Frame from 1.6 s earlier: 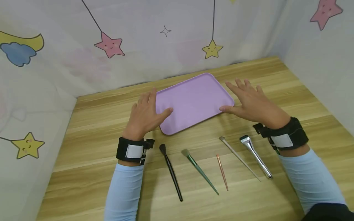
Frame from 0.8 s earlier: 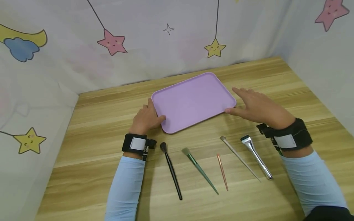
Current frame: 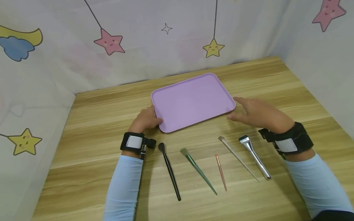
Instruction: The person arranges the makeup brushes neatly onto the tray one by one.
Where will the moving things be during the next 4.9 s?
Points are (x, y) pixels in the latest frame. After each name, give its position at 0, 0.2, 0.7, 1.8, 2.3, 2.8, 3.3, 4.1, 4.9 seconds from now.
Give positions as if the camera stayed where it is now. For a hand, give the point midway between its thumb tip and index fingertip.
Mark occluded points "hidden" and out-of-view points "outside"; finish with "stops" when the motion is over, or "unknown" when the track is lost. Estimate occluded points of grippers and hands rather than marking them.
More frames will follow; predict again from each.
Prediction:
wide flat silver makeup brush: (255, 157) (255, 157) (255, 157) (255, 156) (245, 143) (230, 125) (223, 116) (224, 104) (223, 100)
right hand: (226, 107) (227, 110) (231, 123) (245, 148) (234, 140) (223, 122) (217, 113) (218, 100) (217, 96)

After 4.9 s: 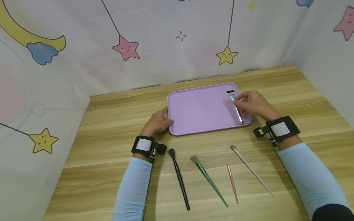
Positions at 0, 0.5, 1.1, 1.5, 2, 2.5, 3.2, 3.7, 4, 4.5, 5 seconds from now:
right hand: (230, 103) (230, 103) (233, 107) (235, 110) (233, 105) (227, 106) (225, 112) (225, 115) (226, 117) (227, 121) (228, 126)

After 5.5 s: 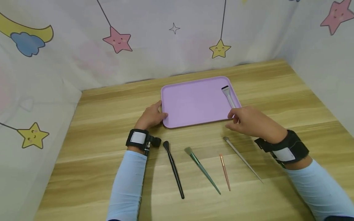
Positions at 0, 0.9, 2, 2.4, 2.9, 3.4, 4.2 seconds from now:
long thin white makeup brush: (243, 160) (243, 160) (243, 159) (243, 154) (241, 145) (237, 138) (232, 133)
right hand: (224, 123) (225, 132) (234, 147) (237, 147) (231, 139) (225, 130) (222, 125)

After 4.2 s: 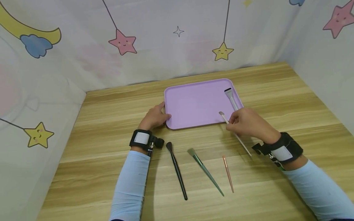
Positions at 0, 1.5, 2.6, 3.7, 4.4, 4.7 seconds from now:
long thin white makeup brush: (236, 134) (231, 123) (227, 116) (224, 111) (222, 110) (221, 108)
right hand: (226, 127) (221, 115) (218, 110) (216, 105) (214, 103) (214, 103)

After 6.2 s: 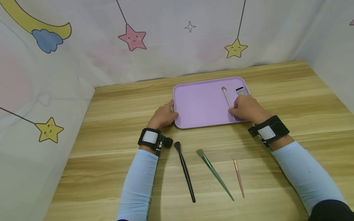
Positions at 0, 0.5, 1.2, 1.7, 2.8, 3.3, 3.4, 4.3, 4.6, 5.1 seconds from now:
right hand: (229, 113) (226, 109) (223, 111) (223, 115) (222, 120) (222, 122) (223, 123) (223, 129) (224, 131) (224, 133)

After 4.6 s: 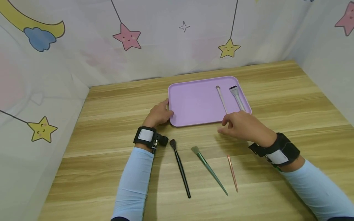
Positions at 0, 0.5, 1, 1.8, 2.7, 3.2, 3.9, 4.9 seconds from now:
small rose-gold makeup brush: (232, 173) (232, 173) (232, 173) (232, 173) (232, 173) (232, 173) (234, 172) (233, 161)
right hand: (217, 129) (218, 131) (219, 134) (223, 141) (225, 147) (229, 154) (229, 163) (233, 158)

